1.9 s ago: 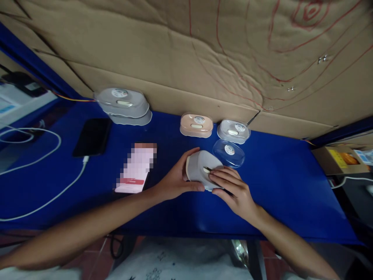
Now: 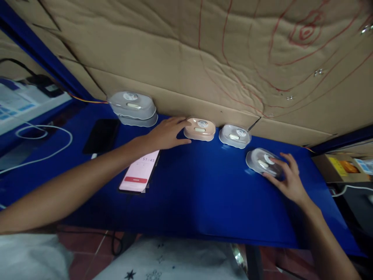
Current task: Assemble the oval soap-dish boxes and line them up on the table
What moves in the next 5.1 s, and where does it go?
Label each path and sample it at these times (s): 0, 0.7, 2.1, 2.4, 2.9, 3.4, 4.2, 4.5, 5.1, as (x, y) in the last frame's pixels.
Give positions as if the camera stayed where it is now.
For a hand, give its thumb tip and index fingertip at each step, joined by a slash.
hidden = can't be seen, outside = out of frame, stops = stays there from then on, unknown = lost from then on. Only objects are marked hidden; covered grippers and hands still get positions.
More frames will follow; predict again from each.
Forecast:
gray oval soap-dish body: (261, 163) (242, 138) stops
gray oval soap-dish body: (235, 137) (235, 137) (235, 137) (235, 137) (235, 137) (235, 137) (235, 137) (235, 137) (211, 169)
peach oval soap-dish body: (199, 130) (211, 166) (210, 172) (214, 174) (226, 165) (213, 173) (251, 171) (281, 157) (249, 140)
clear oval lid with sticker: (263, 159) (243, 134) stops
clear oval lid with sticker: (236, 133) (236, 133) (236, 133) (236, 133) (236, 133) (236, 133) (236, 133) (236, 133) (213, 165)
clear oval lid with sticker: (200, 125) (213, 162) (215, 168) (219, 171) (232, 161) (220, 170) (254, 168) (284, 155) (250, 137)
cream oval soap-dish base: (262, 165) (241, 139) stops
cream oval soap-dish base: (234, 138) (234, 138) (234, 138) (234, 138) (234, 138) (234, 138) (234, 138) (234, 138) (211, 169)
cream oval soap-dish base: (199, 131) (210, 166) (208, 231) (208, 231) (215, 204) (213, 186) (251, 171) (282, 159) (248, 141)
left hand: (190, 141)/(191, 125) (202, 183)/(207, 162) (206, 189)/(200, 148) (208, 196)/(199, 149) (201, 221)/(214, 187) (206, 192)/(205, 158) (198, 153)/(205, 133) (197, 144)/(200, 130) (201, 187)/(204, 157)
right hand: (265, 173)/(270, 159) (225, 170)/(228, 145) (215, 194)/(216, 166) (219, 195)/(220, 164) (230, 184)/(234, 154) (219, 197)/(223, 162) (253, 185)/(258, 164) (282, 166)/(288, 153) (218, 184)/(216, 159)

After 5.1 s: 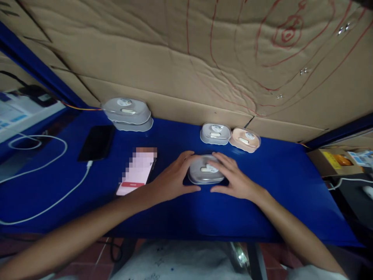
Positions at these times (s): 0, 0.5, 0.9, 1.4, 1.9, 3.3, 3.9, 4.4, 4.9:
gray oval soap-dish body: (215, 135) (215, 135) (215, 135) (215, 135) (215, 135) (215, 135) (215, 135) (199, 154) (208, 180)
gray oval soap-dish body: (206, 171) (201, 180) (200, 174) (214, 162) (200, 177) (201, 178) (278, 160) (252, 143) (225, 137)
clear oval lid with sticker: (216, 131) (216, 131) (216, 131) (216, 131) (216, 131) (216, 131) (216, 131) (199, 148) (210, 172)
clear oval lid with sticker: (207, 166) (218, 154) (217, 154) (217, 154) (217, 154) (203, 175) (279, 158) (253, 140) (226, 134)
cream oval soap-dish base: (215, 135) (215, 135) (215, 135) (215, 135) (215, 135) (215, 135) (215, 135) (198, 155) (208, 180)
cream oval soap-dish base: (206, 171) (201, 180) (198, 186) (198, 175) (200, 177) (201, 179) (278, 163) (252, 145) (224, 138)
left hand: (199, 189)/(200, 159) (198, 198)/(199, 162) (200, 200)/(196, 157) (198, 194)/(188, 149) (198, 201)/(201, 161) (198, 202)/(197, 163) (201, 147)/(205, 130) (191, 160)/(198, 153) (199, 194)/(206, 166)
right hand: (215, 185)/(212, 161) (222, 166)/(222, 150) (209, 193)/(202, 177) (226, 173)/(215, 167) (209, 197)/(202, 174) (211, 198)/(208, 168) (281, 171)/(286, 157) (255, 153)/(258, 139) (213, 193)/(208, 167)

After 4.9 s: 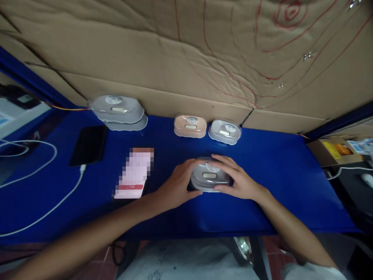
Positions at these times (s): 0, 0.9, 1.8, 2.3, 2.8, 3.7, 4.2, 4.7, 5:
gray oval soap-dish body: (209, 177) (206, 166) (203, 172) (202, 174) (201, 175) (213, 174) (261, 143) (230, 133) (230, 133)
peach oval soap-dish body: (191, 127) (191, 127) (191, 127) (191, 127) (191, 127) (191, 127) (190, 136) (206, 168) (202, 178)
clear oval lid with sticker: (210, 169) (220, 153) (220, 153) (219, 155) (209, 171) (217, 171) (263, 140) (231, 129) (231, 129)
clear oval lid with sticker: (191, 122) (191, 122) (191, 122) (191, 122) (191, 122) (191, 122) (190, 132) (207, 164) (207, 168)
cream oval soap-dish base: (209, 177) (201, 177) (199, 180) (201, 178) (203, 177) (214, 175) (262, 144) (230, 133) (230, 133)
cream oval soap-dish base: (191, 128) (191, 128) (191, 128) (191, 128) (191, 128) (191, 128) (190, 137) (204, 168) (201, 178)
left hand: (200, 191)/(206, 162) (203, 185)/(193, 150) (202, 188)/(199, 152) (202, 182)/(198, 154) (203, 191)/(199, 153) (208, 188)/(206, 150) (186, 146)/(190, 136) (198, 182)/(203, 159) (201, 196)/(198, 155)
right hand: (215, 190)/(208, 163) (219, 178)/(212, 166) (207, 198)/(205, 167) (216, 172)/(217, 148) (211, 194)/(210, 160) (215, 192)/(216, 160) (263, 152)/(266, 137) (217, 174)/(214, 147) (215, 187)/(207, 165)

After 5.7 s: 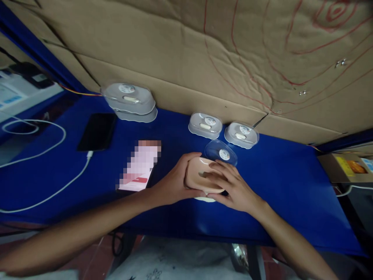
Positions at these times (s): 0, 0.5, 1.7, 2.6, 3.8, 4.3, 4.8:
gray oval soap-dish body: (205, 126) (205, 126) (205, 126) (205, 126) (205, 126) (207, 128) (210, 170)
peach oval soap-dish body: (204, 176) (222, 166) (209, 176) (208, 176) (211, 179) (275, 153) (247, 136)
clear oval lid with sticker: (206, 122) (206, 122) (206, 122) (206, 122) (206, 122) (209, 124) (211, 166)
clear oval lid with sticker: (221, 153) (221, 153) (229, 150) (214, 172) (213, 175) (279, 151) (248, 132)
cream oval soap-dish base: (205, 127) (205, 127) (205, 127) (205, 127) (205, 127) (207, 128) (208, 169)
cream oval soap-dish base: (205, 194) (202, 189) (209, 176) (208, 176) (210, 178) (276, 155) (246, 137)
left hand: (207, 197)/(201, 154) (191, 207)/(205, 159) (198, 196)/(209, 170) (197, 194)/(201, 160) (201, 197)/(207, 161) (198, 140)/(203, 123) (200, 187)/(207, 162)
right hand: (210, 198)/(205, 178) (229, 184)/(223, 168) (223, 179)/(221, 156) (221, 192)/(216, 174) (217, 197)/(214, 170) (279, 164)/(284, 149) (226, 179)/(226, 151)

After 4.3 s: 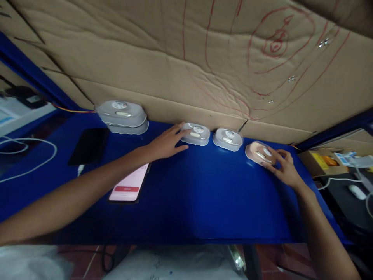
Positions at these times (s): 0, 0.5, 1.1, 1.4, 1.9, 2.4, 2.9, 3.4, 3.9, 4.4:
gray oval soap-dish body: (195, 135) (199, 173) (194, 180) (194, 180) (203, 171) (201, 175) (193, 177) (192, 178) (192, 177) (247, 169)
peach oval soap-dish body: (260, 154) (232, 140) stops
clear oval lid with sticker: (196, 131) (200, 169) (202, 167) (209, 157) (212, 156) (212, 156) (212, 156) (212, 160) (197, 177) (250, 167)
clear oval lid with sticker: (262, 152) (233, 137) stops
cream oval soap-dish base: (195, 135) (198, 173) (195, 181) (195, 182) (194, 184) (188, 182) (196, 180) (195, 181) (195, 180) (248, 171)
cream oval soap-dish base: (261, 156) (231, 141) stops
left hand: (187, 147)/(191, 131) (191, 191)/(196, 166) (192, 198)/(190, 160) (194, 201)/(191, 162) (191, 202)/(189, 158) (191, 201)/(185, 156) (191, 200)/(190, 161) (190, 198)/(190, 162) (191, 199)/(191, 162) (194, 150)/(197, 131)
right hand: (264, 164)/(267, 150) (215, 181)/(213, 155) (214, 186)/(208, 167) (217, 176)/(213, 161) (215, 187)/(209, 175) (213, 193)/(205, 175) (207, 192)/(203, 168) (213, 179)/(213, 157) (205, 200)/(201, 174) (251, 182)/(255, 164)

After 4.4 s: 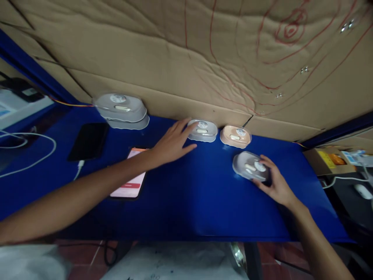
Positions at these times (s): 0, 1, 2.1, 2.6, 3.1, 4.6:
gray oval soap-dish body: (202, 132) (201, 178) (221, 160) (231, 151) (199, 179) (198, 181)
gray oval soap-dish body: (251, 167) (232, 137) stops
clear oval lid with sticker: (203, 128) (213, 166) (209, 154) (209, 154) (209, 154) (200, 176)
clear oval lid with sticker: (253, 165) (233, 134) stops
cream oval soap-dish base: (202, 132) (201, 178) (199, 184) (200, 181) stops
cream oval soap-dish base: (251, 169) (233, 140) stops
left hand: (195, 147)/(198, 127) (191, 193)/(194, 162) (193, 204)/(198, 165) (188, 191)/(193, 165) (195, 203)/(191, 156) (193, 203)/(193, 157)
right hand: (253, 180)/(258, 162) (215, 183)/(212, 160) unknown

